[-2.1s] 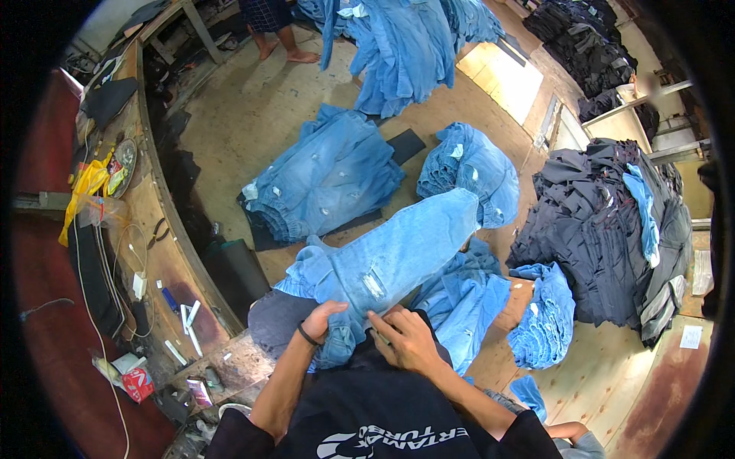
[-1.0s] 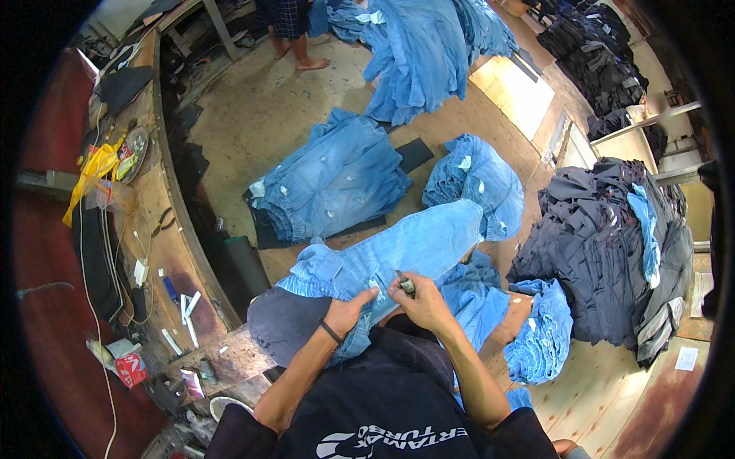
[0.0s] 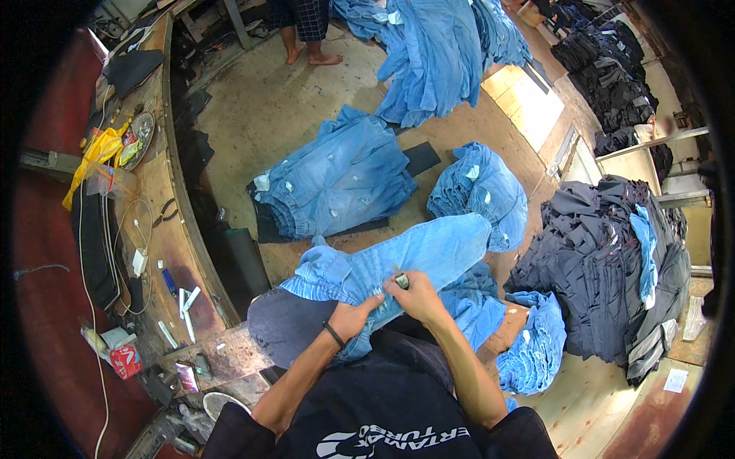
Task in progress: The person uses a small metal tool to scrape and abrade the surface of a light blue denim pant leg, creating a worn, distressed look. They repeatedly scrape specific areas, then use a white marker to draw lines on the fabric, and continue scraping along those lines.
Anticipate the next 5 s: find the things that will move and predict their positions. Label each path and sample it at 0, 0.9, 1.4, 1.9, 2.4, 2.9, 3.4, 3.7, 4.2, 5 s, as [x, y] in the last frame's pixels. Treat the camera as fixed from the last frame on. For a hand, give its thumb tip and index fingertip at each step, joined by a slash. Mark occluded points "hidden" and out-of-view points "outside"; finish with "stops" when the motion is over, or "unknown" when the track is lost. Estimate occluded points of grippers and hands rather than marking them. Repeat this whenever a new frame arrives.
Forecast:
small metal scraping tool: [401, 279] [402, 278] [416, 291] [403, 302] [417, 283] [407, 304] [410, 292] [404, 293] [402, 285] [396, 282]
left hand: [381, 297]/[381, 279] [378, 300]/[379, 281] [343, 298]/[358, 298] [343, 296]/[360, 298] [343, 296]/[360, 295] stops
right hand: [387, 283]/[390, 291] [387, 282]/[387, 290] [413, 296]/[416, 288] [405, 302]/[407, 293] [408, 292]/[411, 283] [407, 308]/[408, 299] [406, 301]/[406, 291] [404, 295]/[405, 286] [399, 290]/[399, 281] [395, 285]/[397, 276]

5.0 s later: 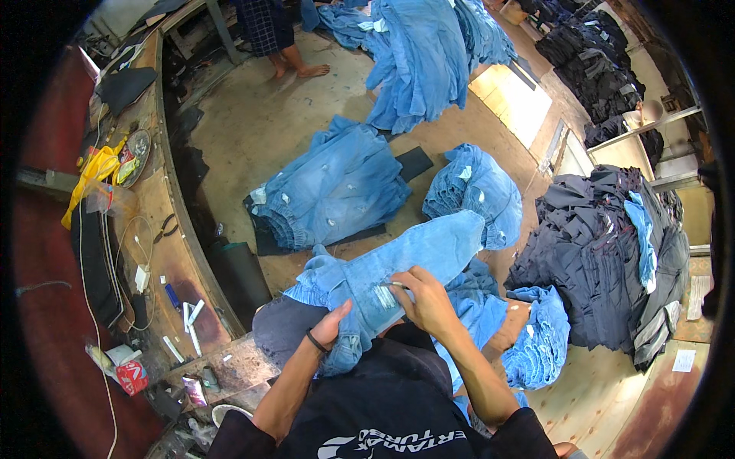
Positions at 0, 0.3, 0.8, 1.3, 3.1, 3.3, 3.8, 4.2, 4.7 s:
light blue distressed jeans: [384, 273] [384, 275] [380, 278] [359, 295] [342, 301] [341, 302] [338, 302] [340, 301] [343, 298]
small metal scraping tool: [396, 283] [408, 298] [437, 269] [487, 218] [380, 315] [374, 326] [358, 323] [367, 323] [371, 321]
left hand: [346, 298]/[365, 296] [349, 298]/[366, 295] [353, 299]/[358, 300] [257, 339]/[260, 330] [339, 339]/[337, 322] [338, 342]/[328, 315] [336, 343]/[329, 319] [335, 338]/[341, 333] [347, 331]/[347, 326]
right hand: [396, 287]/[397, 278] [406, 306]/[407, 297] [435, 275]/[438, 265] [477, 209]/[479, 215] [362, 315]/[375, 325] [354, 327]/[364, 330] [338, 337]/[349, 338] [350, 332]/[355, 338] [355, 329]/[361, 337]

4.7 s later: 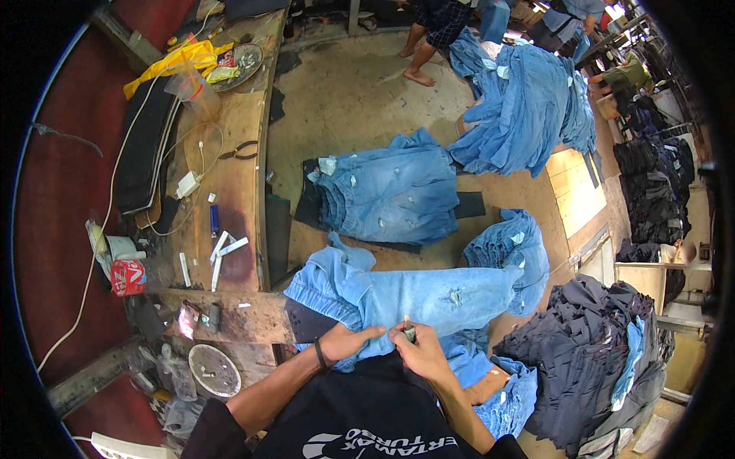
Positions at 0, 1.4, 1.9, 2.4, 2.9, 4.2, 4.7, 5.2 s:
small metal scraping tool: [409, 330] [398, 343] [402, 346] [406, 343] [405, 343] [400, 342] stops
left hand: [384, 331]/[383, 326] [371, 340]/[376, 326] [373, 341]/[375, 326] [370, 340]/[374, 324] [369, 339]/[374, 322] [366, 338]/[371, 321] stops
right hand: [392, 332]/[392, 341] [382, 343]/[383, 349] [382, 343]/[382, 349] [384, 342]/[384, 350] [383, 341]/[384, 350] [377, 340]/[380, 350] stops

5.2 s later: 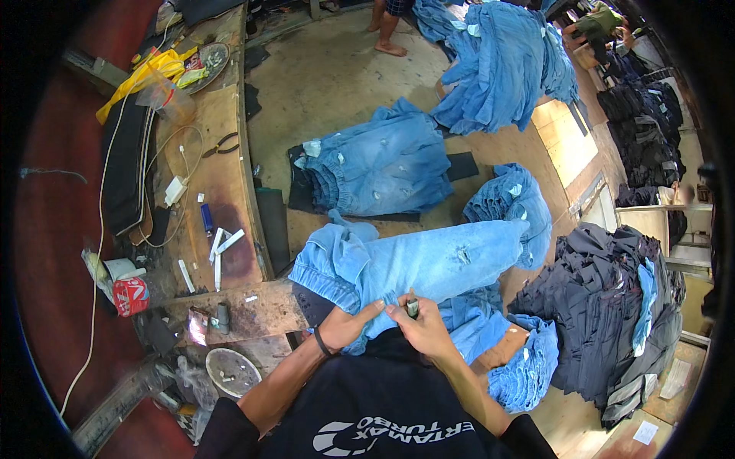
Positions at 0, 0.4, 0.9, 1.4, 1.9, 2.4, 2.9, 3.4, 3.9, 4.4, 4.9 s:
small metal scraping tool: [412, 305] [428, 297] [419, 313] [418, 300] [422, 290] [418, 291] [429, 295] [392, 345] [402, 343] [397, 343] [395, 332]
left hand: [378, 304]/[382, 286] [374, 309]/[379, 300] [348, 303]/[363, 305] [347, 300]/[365, 299] [348, 298]/[367, 298] [348, 296]/[368, 301] [345, 295]/[366, 293] [337, 296]/[366, 290] [335, 296]/[364, 286] [330, 297]/[358, 286] [327, 297]/[356, 287]
right hand: [390, 308]/[396, 318] [412, 297]/[413, 305] [417, 316]/[421, 306] [414, 305]/[416, 296] [414, 298]/[416, 289] [412, 295]/[414, 287] [424, 303]/[431, 289] [391, 338]/[399, 318] [391, 341]/[398, 321] [392, 333]/[402, 313] [389, 328]/[396, 308]

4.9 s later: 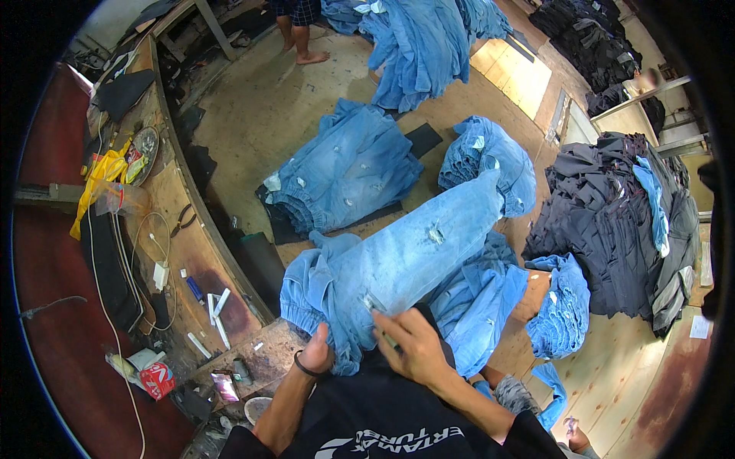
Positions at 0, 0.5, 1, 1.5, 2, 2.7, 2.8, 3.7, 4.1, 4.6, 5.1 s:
light blue distressed jeans: [385, 267] [385, 268] [387, 267] [387, 268] [386, 267] [385, 256] [404, 236] [502, 124] [405, 98] [344, 171] [344, 171]
small metal scraping tool: [387, 336] [392, 326] [378, 336] [403, 340] [403, 348] [509, 173] [536, 152] [563, 34] [393, 21] [472, 146] [500, 179]
left hand: [316, 324]/[347, 303] [320, 324]/[348, 303] [322, 326]/[352, 304] [320, 324]/[348, 304] [321, 320]/[344, 304] [303, 303]/[304, 304] [360, 290]/[358, 295] [585, 105]/[573, 103] [416, 99]/[399, 93] [333, 235]/[313, 233] [333, 264]/[328, 267]
right hand: [382, 334]/[379, 314] [381, 328]/[379, 308] [372, 326]/[368, 306] [391, 343]/[385, 324] [396, 337]/[395, 317] [499, 173]/[504, 177] [520, 151]/[526, 151] [544, 31]/[551, 43] [375, 31]/[382, 35] [457, 149]/[463, 158] [496, 179]/[501, 174]

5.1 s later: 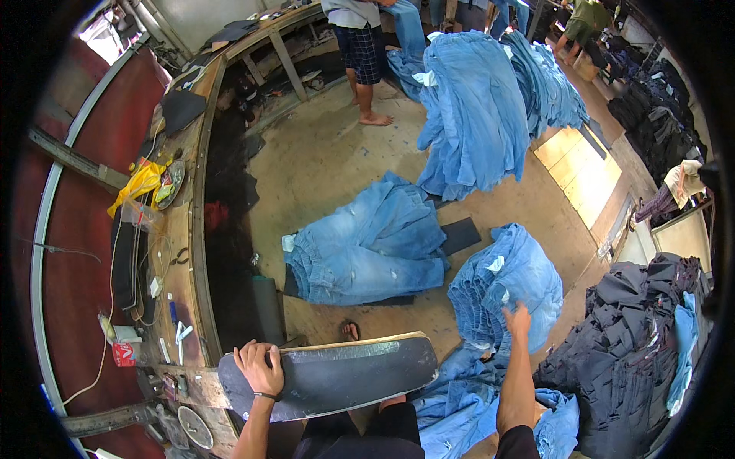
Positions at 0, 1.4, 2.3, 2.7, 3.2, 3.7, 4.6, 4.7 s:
small metal scraping tool: [512, 308] [519, 320] [486, 334] [426, 324] [256, 326] [410, 342] [250, 340] [231, 341]
light blue elastic-waist jeans: [508, 287] [513, 331] [443, 344] [367, 371] [283, 389] [278, 385] [248, 401] [252, 397]
left hand: [274, 349]/[271, 349] [485, 367]/[473, 341] [416, 402]/[424, 384] [348, 408]/[345, 398] [245, 401]/[248, 401] [256, 368]/[247, 368] [260, 378]/[237, 363] [272, 382]/[252, 363]
right hand: [506, 308]/[516, 303] [507, 312]/[504, 317] [466, 330]/[475, 332] [406, 327]/[422, 322] [245, 329]/[255, 324] [407, 341]/[411, 332] [247, 342]/[244, 329] [232, 346]/[228, 335]

